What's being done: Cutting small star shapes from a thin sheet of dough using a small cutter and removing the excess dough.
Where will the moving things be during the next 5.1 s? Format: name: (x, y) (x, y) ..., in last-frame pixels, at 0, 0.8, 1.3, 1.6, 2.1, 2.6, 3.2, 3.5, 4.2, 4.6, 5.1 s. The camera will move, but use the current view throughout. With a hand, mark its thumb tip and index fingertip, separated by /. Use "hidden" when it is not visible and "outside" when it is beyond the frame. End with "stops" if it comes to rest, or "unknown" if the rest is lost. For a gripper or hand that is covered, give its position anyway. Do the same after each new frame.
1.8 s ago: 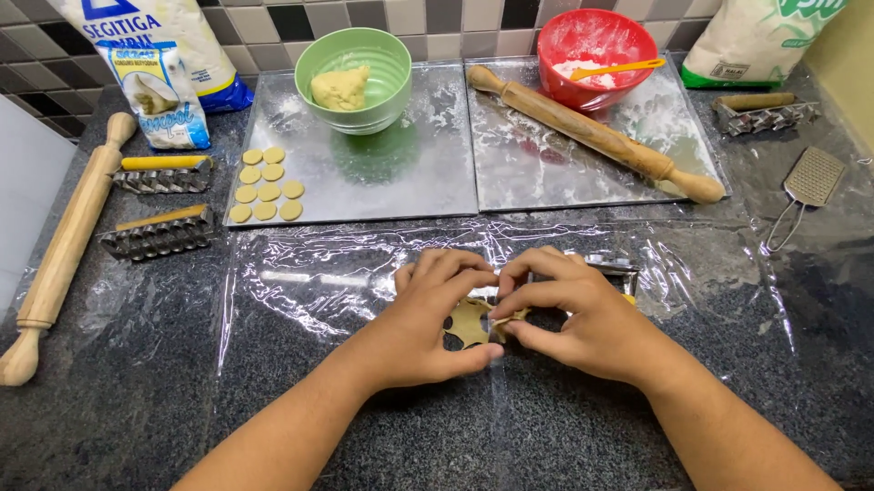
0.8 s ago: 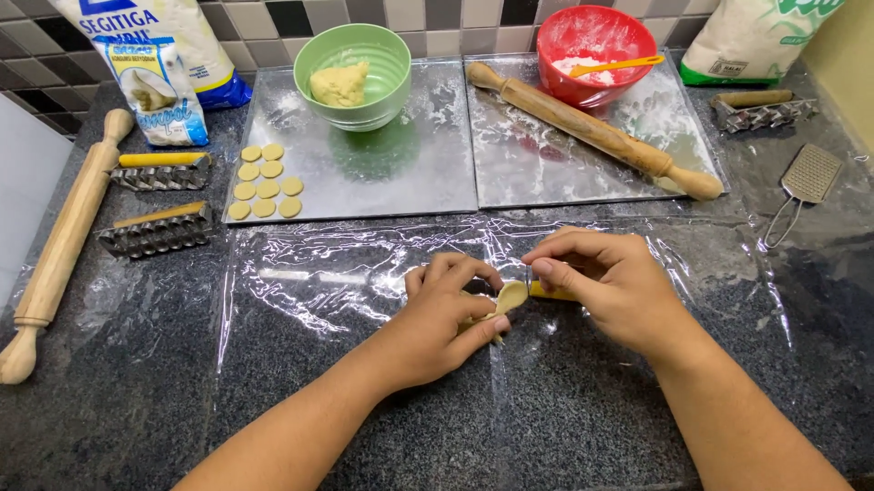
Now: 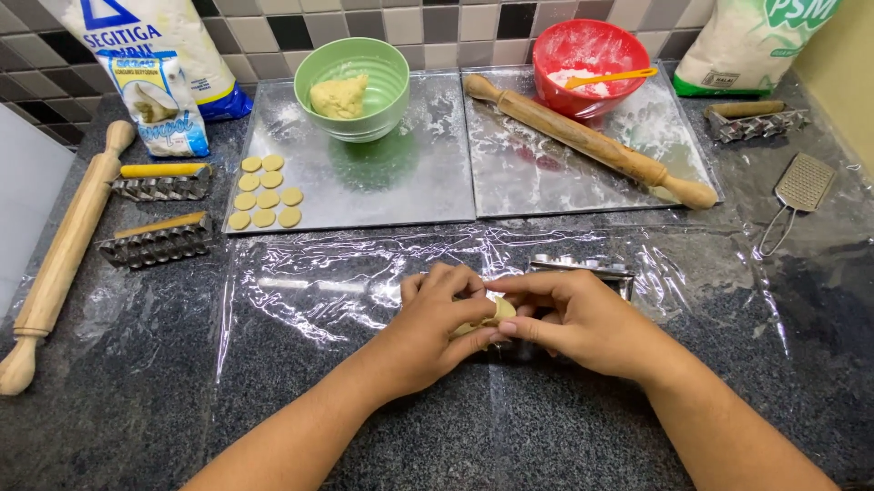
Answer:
small round dough disc: (501, 310) (521, 286) (510, 273) (485, 286) (485, 288) (482, 286) (485, 294) (485, 295) (482, 297) (487, 304) (480, 289)
left hand: (498, 335)/(495, 331) (501, 331)/(491, 344) (512, 336)/(498, 282) (488, 291)/(492, 277) (481, 287)/(483, 273) (483, 294)/(479, 262) (485, 295)/(473, 246) (484, 296)/(472, 244) (476, 295)/(474, 244) (484, 302)/(482, 248) (470, 287)/(474, 246)
right hand: (504, 327)/(489, 292) (527, 279)/(528, 257) (512, 283)/(507, 261) (490, 307)/(489, 290) (501, 295)/(498, 295) (495, 307)/(498, 252) (485, 333)/(474, 259) (483, 342)/(471, 262) (488, 336)/(473, 282) (489, 336)/(471, 281) (493, 323)/(480, 252)

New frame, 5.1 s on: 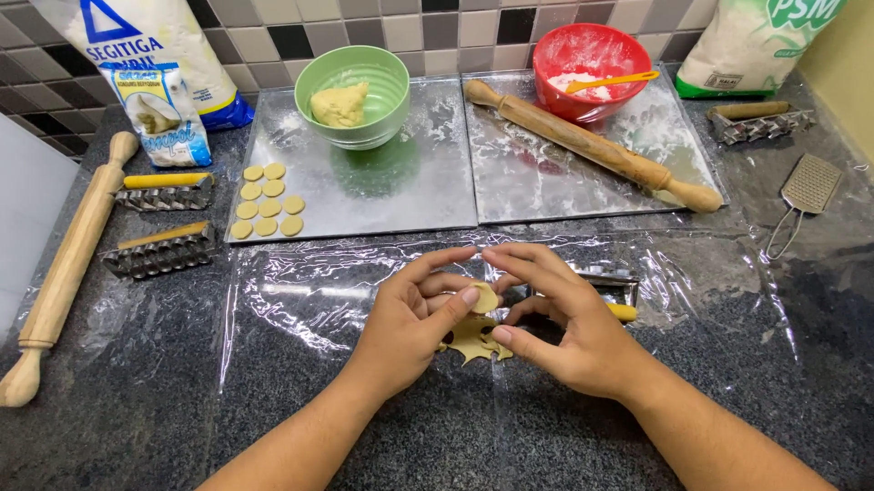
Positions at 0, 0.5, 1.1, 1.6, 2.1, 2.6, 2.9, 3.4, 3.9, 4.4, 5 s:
small round dough disc: (483, 297) (475, 295) (476, 293) (502, 292) (495, 296) (498, 294) (480, 293) (284, 223) (289, 184) (292, 186) (299, 184)
left hand: (473, 296)/(476, 254) (469, 289)/(466, 250) (465, 287)/(467, 251) (487, 300)/(483, 260) (489, 300)/(478, 267) (482, 298)/(476, 269) (473, 297)/(464, 258) (290, 218)/(261, 175) (279, 171)/(302, 183) (275, 173)/(303, 184) (281, 168)/(305, 171)
right hand: (497, 332)/(482, 260) (485, 383)/(468, 262) (499, 315)/(500, 253) (509, 303)/(506, 291) (505, 304)/(495, 276) (508, 302)/(496, 273) (498, 308)/(490, 280) (501, 312)/(489, 286) (495, 317)/(484, 300) stops

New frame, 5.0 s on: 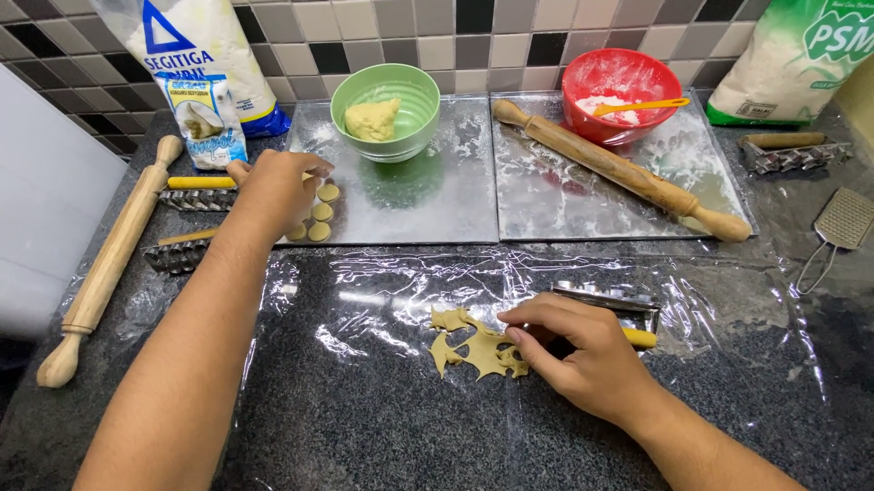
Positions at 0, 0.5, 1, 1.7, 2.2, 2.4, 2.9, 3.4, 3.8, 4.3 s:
thin dough sheet with cut-out holes: (479, 346) (479, 346) (479, 346) (479, 346) (479, 346) (479, 346) (492, 366) (488, 354) (489, 351) (489, 345)
left hand: (311, 175)/(334, 179) (308, 171)/(327, 176) (308, 176)/(335, 175) (303, 178)/(332, 173) (322, 164)/(327, 151) (376, 191)/(379, 178) (486, 360)/(492, 336) (490, 358)/(491, 321) (483, 327)/(490, 316) (476, 353)/(483, 340)
right hand: (510, 336)/(500, 321) (510, 335)/(500, 322) (511, 335)/(501, 322) (512, 335)/(502, 323) (513, 332)/(503, 319) (508, 347)/(501, 322) (505, 345)/(492, 328) (503, 351)/(489, 334) (516, 335)/(509, 317) (501, 362)/(502, 350)

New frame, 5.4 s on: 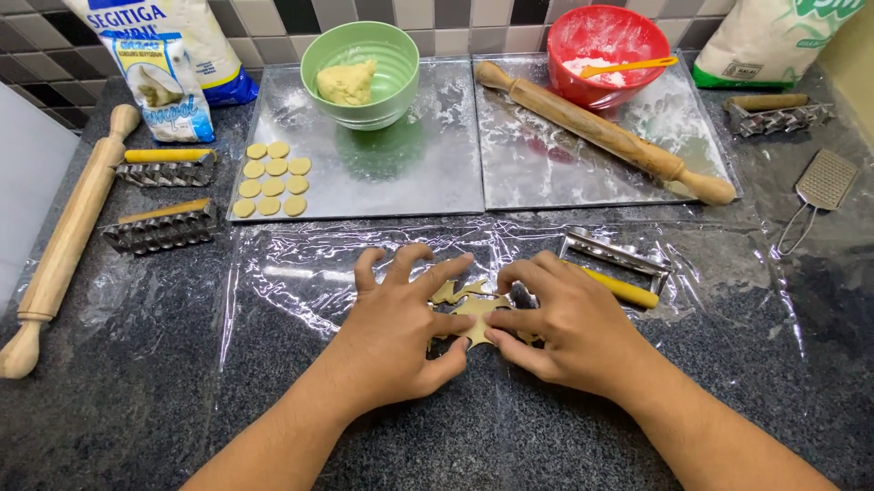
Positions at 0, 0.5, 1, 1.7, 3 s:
metal dough cutter with yellow handle: (613, 273) (608, 265) (530, 315) (517, 312) (508, 318)
left hand: (463, 346)/(467, 331) (469, 353)/(491, 314) (479, 344)/(491, 247) (466, 335)/(479, 245) (461, 337)/(486, 254)
right hand: (492, 335)/(488, 323) (556, 279)/(550, 245) (509, 316)/(472, 280) (527, 323)/(513, 279) (489, 329)/(485, 301)

